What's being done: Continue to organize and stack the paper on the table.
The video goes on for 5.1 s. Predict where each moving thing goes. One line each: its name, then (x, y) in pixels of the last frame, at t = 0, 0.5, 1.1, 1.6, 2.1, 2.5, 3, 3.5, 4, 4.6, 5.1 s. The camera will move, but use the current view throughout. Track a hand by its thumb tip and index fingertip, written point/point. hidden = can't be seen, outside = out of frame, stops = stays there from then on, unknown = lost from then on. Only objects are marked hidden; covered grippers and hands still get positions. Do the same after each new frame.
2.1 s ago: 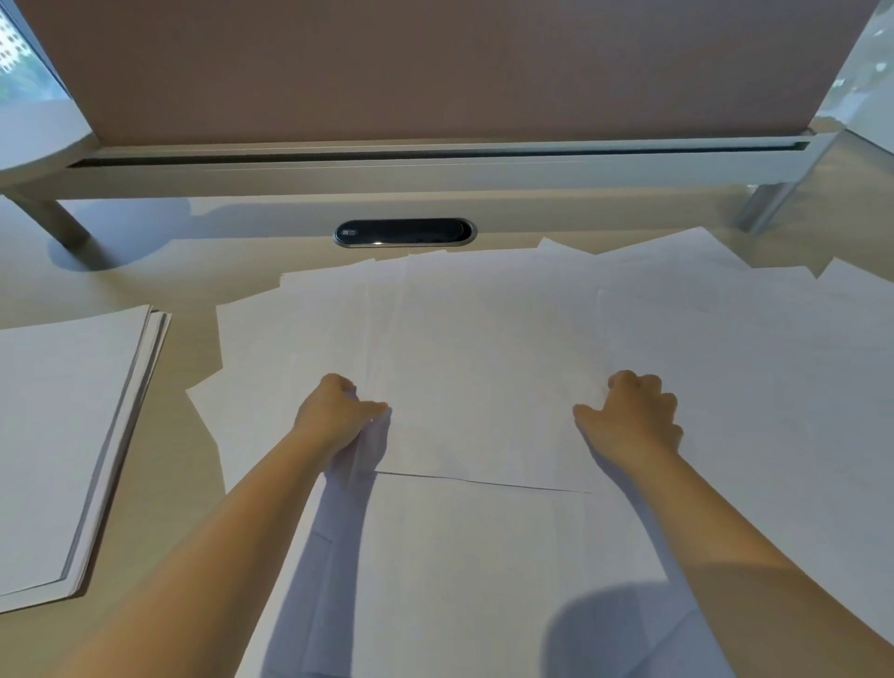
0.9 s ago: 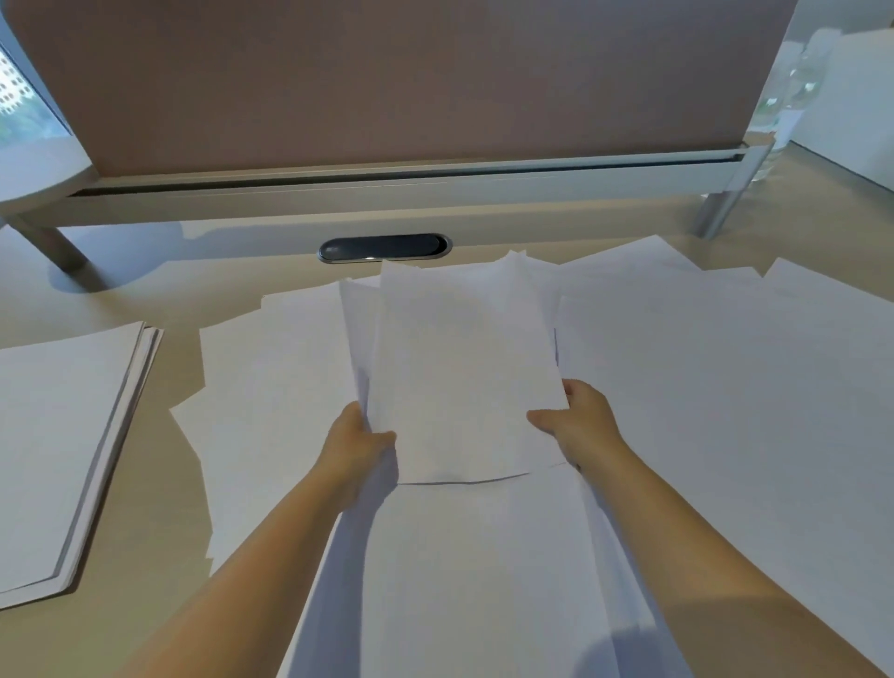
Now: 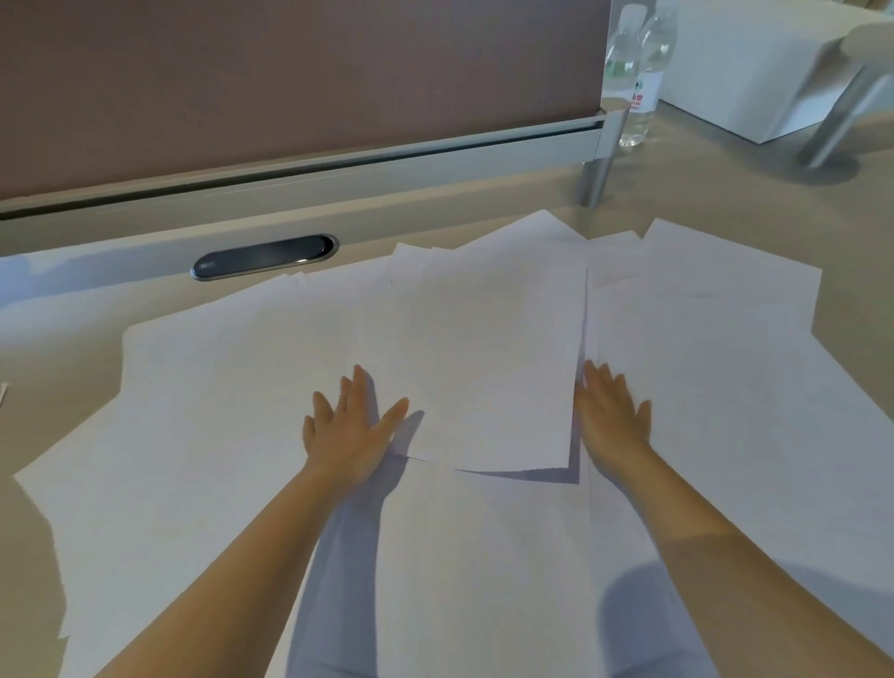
bundle of white paper sheets: (482, 363) (490, 380) (496, 391) (449, 385) (488, 384) (412, 343) (374, 379) (333, 399) (273, 332) outside (85, 291)
left hand: (400, 399)/(353, 361) (406, 393)/(369, 389) (377, 414)/(362, 400) (358, 421)/(348, 416) (402, 444)/(411, 430) (327, 410)/(323, 403) (249, 442)/(195, 435) (243, 479)/(237, 492) (150, 461)/(149, 439) outside outside
right hand: (572, 379)/(589, 358) (565, 384)/(585, 370) (582, 417)/(579, 419) (523, 405)/(532, 384) (565, 408)/(566, 404) (504, 396)/(508, 400) (436, 410)/(485, 369) (415, 425)/(432, 412) (369, 391)/(398, 369) (149, 162)/(153, 127) (165, 263)/(176, 218)

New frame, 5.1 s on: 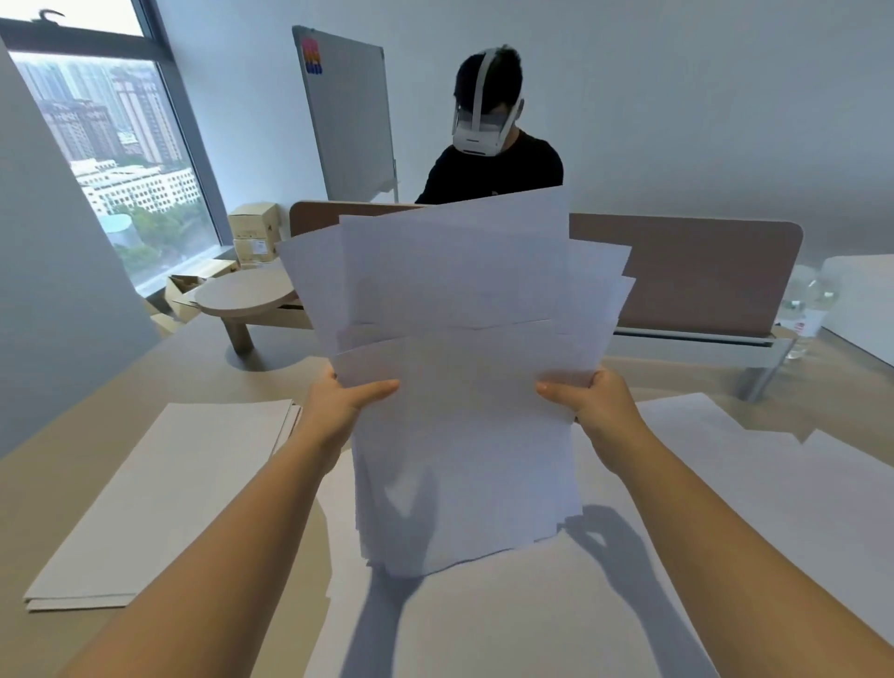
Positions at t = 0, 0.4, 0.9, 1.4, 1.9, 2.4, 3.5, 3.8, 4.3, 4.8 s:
bundle of white paper sheets: (464, 384) (482, 337) (492, 384) (499, 375) (493, 380) (484, 380) (487, 401) (489, 408) (498, 382) (490, 409)
left hand: (395, 384)/(385, 354) (400, 336)/(396, 327) (430, 386)/(419, 355) (434, 368)/(429, 339) (429, 406)/(427, 380) (431, 425)/(426, 396) (439, 398)/(437, 368) (441, 406)/(432, 380) (447, 442)/(444, 409) (419, 465)/(425, 442)
right hand: (531, 386)/(533, 363) (550, 339)/(558, 332) (551, 381)/(569, 355) (553, 373)/(562, 349) (544, 392)/(549, 377) (542, 399)/(546, 385) (561, 341)/(568, 279) (559, 340)/(590, 279) (534, 424)/(540, 408) (546, 451)/(539, 438)

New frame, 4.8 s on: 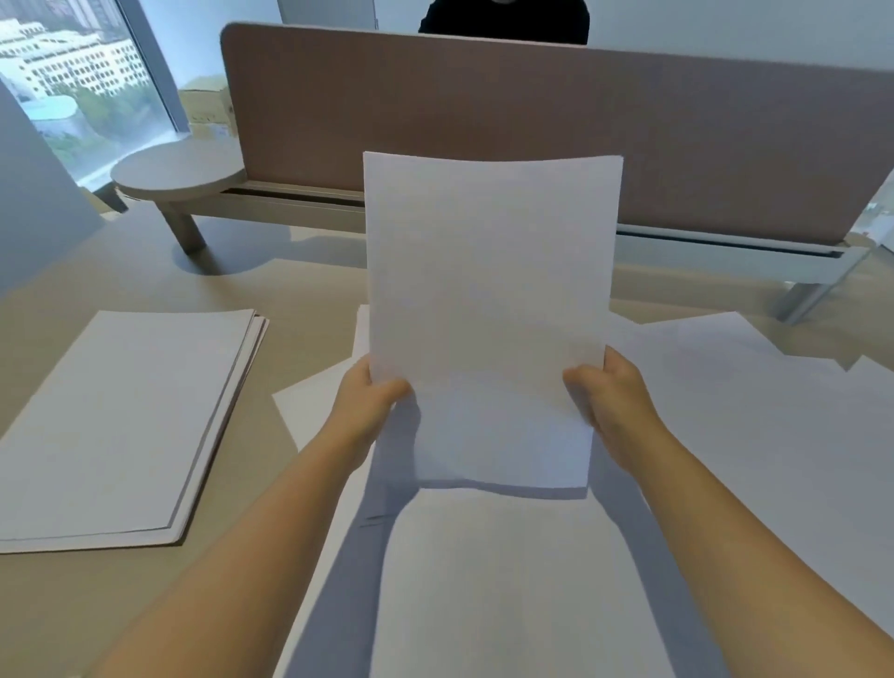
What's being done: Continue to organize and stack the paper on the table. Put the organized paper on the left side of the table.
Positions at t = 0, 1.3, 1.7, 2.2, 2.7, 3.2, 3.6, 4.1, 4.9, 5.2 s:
bundle of white paper sheets: (492, 324) (120, 420) stops
bundle of white paper sheets: hidden hidden (478, 498) (515, 507) (482, 489) (430, 477) (461, 446) (524, 485) (528, 504) (516, 509)
left hand: (403, 391)/(410, 364) (176, 395)/(185, 396) (382, 453)/(363, 422) (391, 470)/(329, 442) (339, 478)/(335, 479) (346, 440)/(344, 447) (370, 425)/(371, 439) (445, 439)/(390, 404) (478, 449)/(420, 426) (452, 490)/(440, 491)
right hand: (563, 377)/(556, 361) (341, 396)/(342, 391) (588, 461)/(598, 439) (651, 514)/(683, 483) (623, 459)/(625, 427) (518, 449)/(534, 424) (592, 411)/(579, 419) (668, 475)/(718, 454) (611, 467)/(636, 445) (593, 499)/(603, 479)

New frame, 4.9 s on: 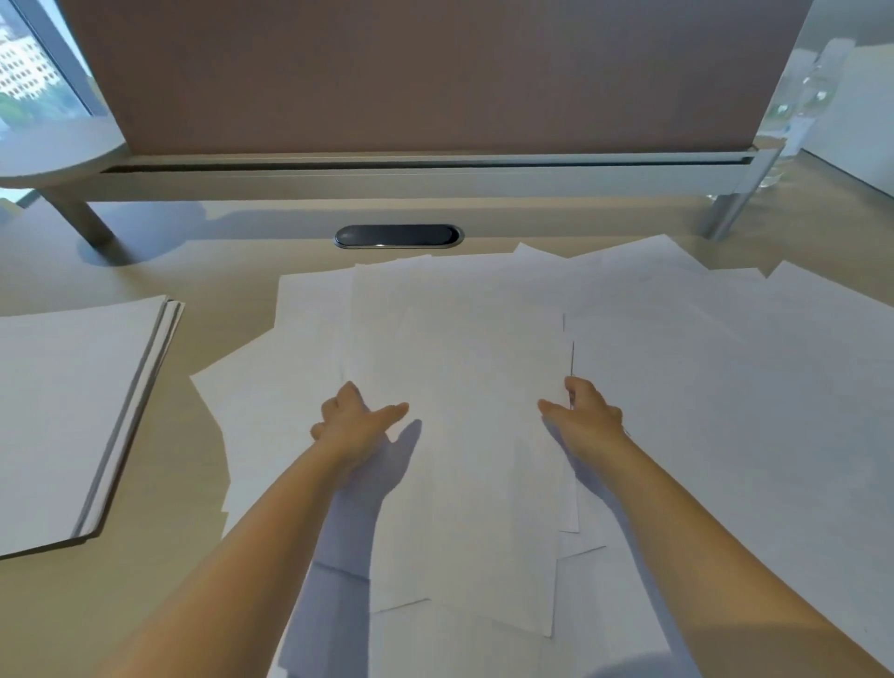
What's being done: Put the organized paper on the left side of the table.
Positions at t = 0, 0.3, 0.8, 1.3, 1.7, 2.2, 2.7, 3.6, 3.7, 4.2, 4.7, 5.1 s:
bundle of white paper sheets: (464, 447) (451, 454) (409, 413) (404, 423) (374, 420) (383, 409) (382, 321) (348, 166) (358, 201) (374, 268) (356, 268) (334, 294)
left hand: (403, 400)/(349, 387) (376, 443)/(362, 445) (322, 428)/(318, 424) (325, 438)/(320, 432) (272, 428)/(277, 425) (311, 406)/(309, 403) (279, 347)/(277, 317) (228, 217)/(210, 163) (252, 267)/(236, 215) (275, 311)/(272, 295) (261, 314)/(247, 291) (240, 282)/(248, 276)
right hand: (535, 399)/(564, 376) (520, 432)/(533, 413) (512, 421)/(515, 413) (482, 396)/(496, 374) (472, 394)/(474, 405) (445, 360)/(469, 360) (433, 346)/(436, 329) (433, 173)/(442, 138) (448, 217)/(451, 187) (458, 251)/(457, 232) (447, 232)/(457, 222) (414, 270)/(416, 268)

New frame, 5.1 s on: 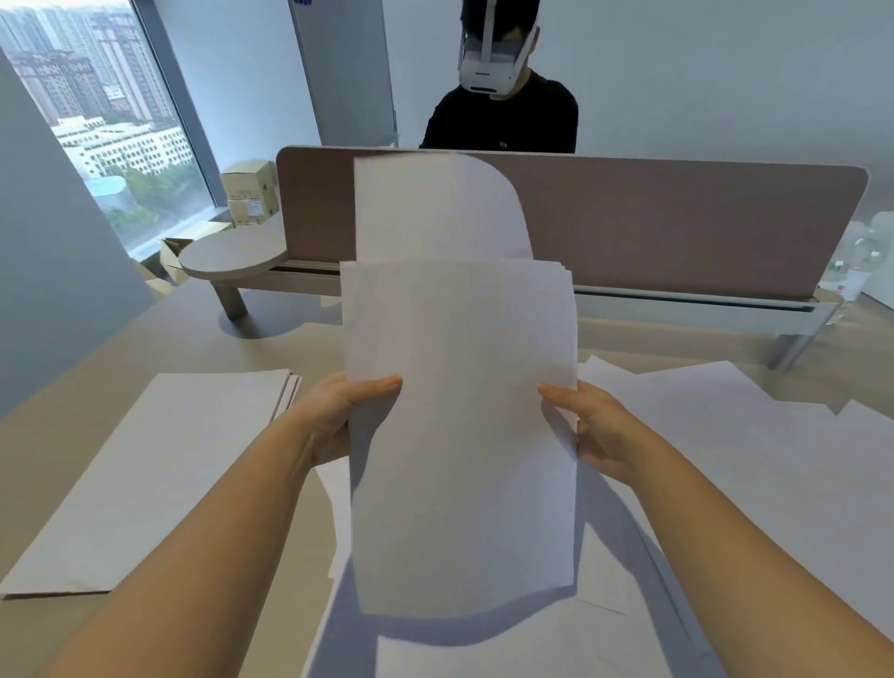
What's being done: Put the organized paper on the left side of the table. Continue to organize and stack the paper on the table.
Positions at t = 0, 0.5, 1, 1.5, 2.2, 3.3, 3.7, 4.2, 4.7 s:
bundle of white paper sheets: (461, 398) (443, 488) (479, 368) (500, 381) (503, 389) (291, 436) (219, 481) (186, 462) (186, 462)
left hand: (402, 386)/(410, 382) (362, 476)/(372, 469) (408, 377)/(409, 367) (434, 332)/(425, 299) (447, 421)/(443, 384) (174, 439)/(175, 422) (82, 489)/(86, 462) (255, 433)/(263, 428) (437, 518)/(399, 488)
right hand: (530, 389)/(525, 383) (521, 461)/(538, 456) (545, 380)/(553, 375) (584, 340)/(589, 314) (566, 420)/(568, 395) (347, 432)/(333, 427) (260, 462)/(255, 453) (393, 437)/(386, 440) (647, 518)/(674, 486)

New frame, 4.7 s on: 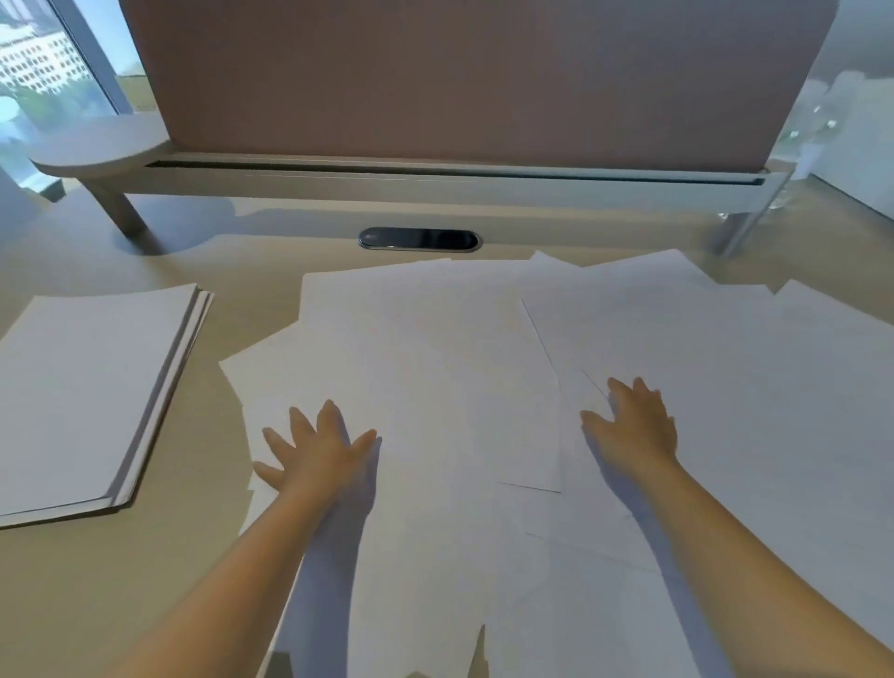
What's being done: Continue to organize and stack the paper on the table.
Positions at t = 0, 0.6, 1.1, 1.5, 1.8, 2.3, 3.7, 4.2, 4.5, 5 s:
loose white paper sheets: (482, 475) (504, 465) (477, 472) (494, 457) (514, 449) (542, 435) (527, 453) (542, 466) (525, 461) (504, 439)
left hand: (369, 425)/(328, 400) (429, 411)/(396, 381) (368, 455)/(317, 435) (403, 366)/(412, 380) (421, 373)/(416, 383) (450, 369)/(454, 373) (440, 392)/(398, 365) (466, 391)/(432, 368) (403, 391)/(356, 363) (449, 358)/(418, 321)
right hand: (584, 405)/(613, 374) (558, 451)/(619, 392) (627, 428)/(627, 424) (514, 391)/(541, 420) (603, 406)/(651, 386) (649, 383)/(661, 391) (639, 406)/(696, 394) (624, 404)/(653, 387) (612, 412)/(654, 394) (575, 385)/(606, 353)

